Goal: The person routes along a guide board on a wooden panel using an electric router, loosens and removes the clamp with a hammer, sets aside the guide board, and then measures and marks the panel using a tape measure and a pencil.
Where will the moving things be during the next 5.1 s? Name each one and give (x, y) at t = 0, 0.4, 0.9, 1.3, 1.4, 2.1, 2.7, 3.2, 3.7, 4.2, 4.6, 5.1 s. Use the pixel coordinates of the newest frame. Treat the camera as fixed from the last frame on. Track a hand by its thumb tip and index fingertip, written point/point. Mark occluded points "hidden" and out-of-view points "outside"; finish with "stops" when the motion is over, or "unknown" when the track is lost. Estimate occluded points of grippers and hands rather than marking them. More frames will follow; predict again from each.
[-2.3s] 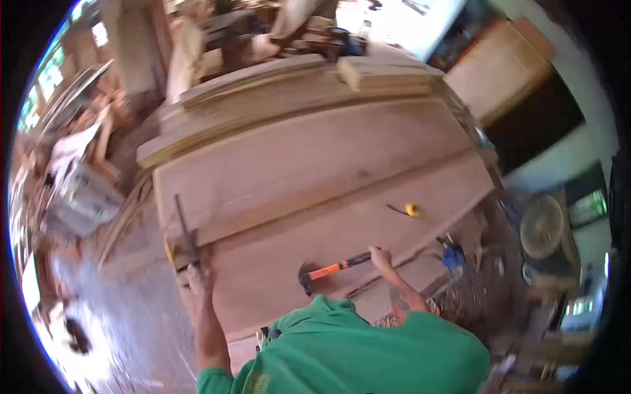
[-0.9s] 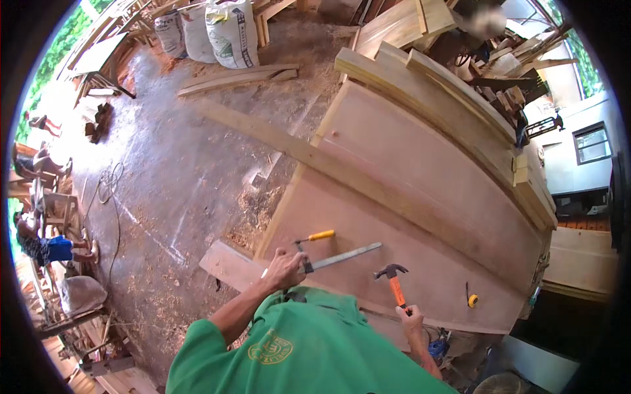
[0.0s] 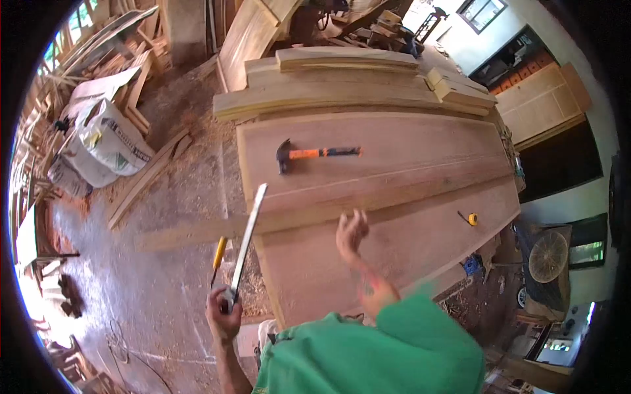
metal bar clamp with yellow handle: (239, 258) (329, 151) (336, 139) stops
long wooden guide board: (345, 207) (345, 207) (345, 207) (307, 222) (315, 233) (275, 272) (242, 232) (121, 163) (102, 87) (162, 54) (147, 42) (130, 61)
left hand: (237, 300)/(226, 289) (310, 164)/(312, 146) (284, 220)/(268, 181) (260, 242)/(249, 220) (259, 262)/(248, 241) (194, 299)/(180, 280) (140, 272)/(131, 262) (106, 225)/(98, 215) (69, 139)/(67, 130) (87, 75)/(86, 82) (132, 60)/(134, 60) (119, 73)/(120, 76)
right hand: (342, 212)/(355, 205) (350, 229)/(362, 223) (349, 230)/(360, 224) (350, 228)/(361, 222) (362, 229)/(365, 224) (385, 229)/(375, 218) (200, 252)/(208, 233) (163, 48)/(184, 24) (219, 0)/outside outside outside (196, 24)/(200, 29)

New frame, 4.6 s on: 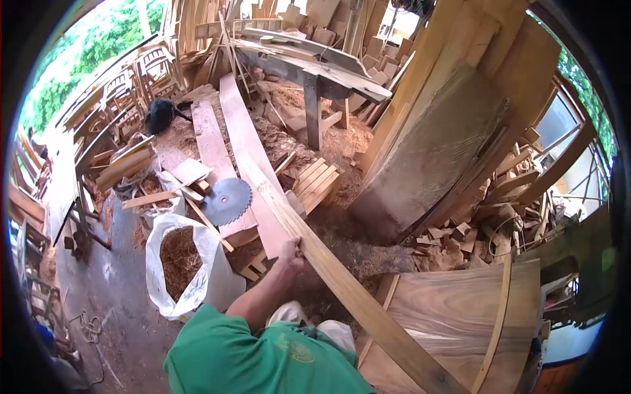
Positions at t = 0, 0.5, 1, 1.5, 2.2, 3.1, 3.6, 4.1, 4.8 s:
long wooden guide board: (340, 281) (294, 218) (279, 204) (267, 182) (270, 176) hidden hidden hidden hidden
left hand: (296, 234)/(300, 237) (270, 188)/(270, 189) (288, 217)/(290, 226) (283, 211)/(284, 218) (289, 207)/(288, 210) (368, 378)/(366, 372) outside unknown
right hand: (475, 362)/(476, 355) (424, 317)/(420, 317) (355, 281)/(347, 281) (301, 216)/(290, 218) (338, 313)/(331, 317) unknown

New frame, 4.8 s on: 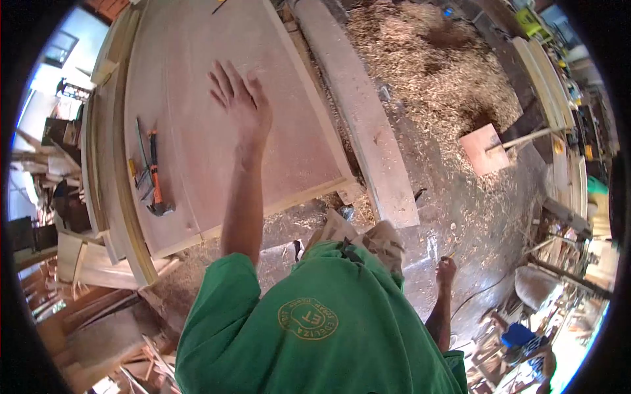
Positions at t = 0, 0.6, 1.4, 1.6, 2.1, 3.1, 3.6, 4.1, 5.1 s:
yellow tape measure: outside outside outside outside outside outside outside outside (236, 14)
left hand: (255, 74)/(228, 61) (322, 121)/(311, 104) (293, 120)/(273, 115) (275, 139)/(254, 138) (245, 27)/(222, 30) (251, 76)/(236, 91) (281, 81)/(266, 93) (256, 52)/(258, 57) (242, 15)/(244, 24)
right hand: (441, 258)/(440, 255) (463, 210)/(461, 210) (448, 91)/(447, 92) (383, 45)/(377, 41) outside outside outside outside (246, 15)/(229, 24)

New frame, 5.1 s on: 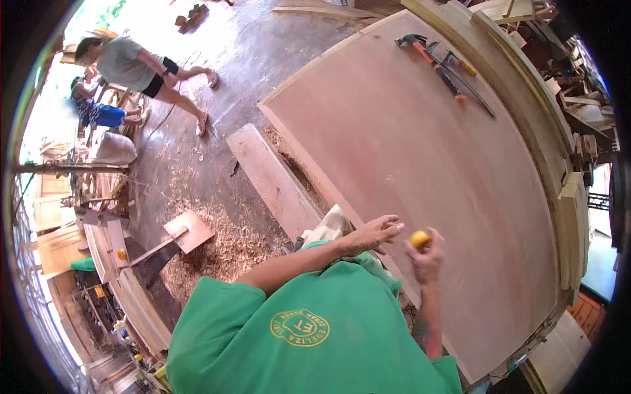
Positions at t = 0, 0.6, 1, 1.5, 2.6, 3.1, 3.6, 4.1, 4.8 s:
yellow tape measure: (420, 239) (359, 222) (344, 166) (313, 141) (317, 133) stops
yellow pencil: hidden hidden hidden hidden (351, 193) (344, 178) stops
left hand: (400, 222)/(401, 222) (364, 203)/(371, 220) (357, 161)/(361, 158) (317, 147)/(329, 140) (323, 135)/(321, 134) stops
right hand: (407, 241)/(426, 228) (374, 226)/(379, 222) (355, 177)/(360, 168) (350, 178)/(356, 180) (348, 181)/(350, 183) (343, 168)/(347, 171) stops

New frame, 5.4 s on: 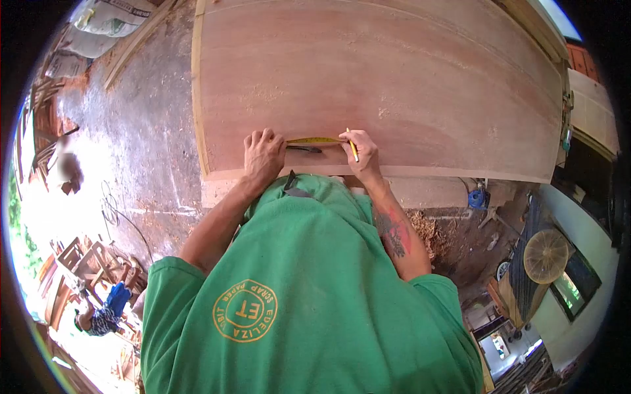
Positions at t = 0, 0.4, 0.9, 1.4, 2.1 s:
yellow tape measure: (282, 144) (311, 139) stops
yellow pencil: (353, 147) (352, 146) (359, 151) (346, 166) (341, 154)
left hand: (284, 141)/(281, 139) (309, 142)/(313, 135) (313, 135)/(311, 135) stops
right hand: (346, 140)/(345, 131) (345, 140)/(344, 135) (350, 143)/(354, 132) (340, 150)/(340, 146) (333, 144)/(336, 141)

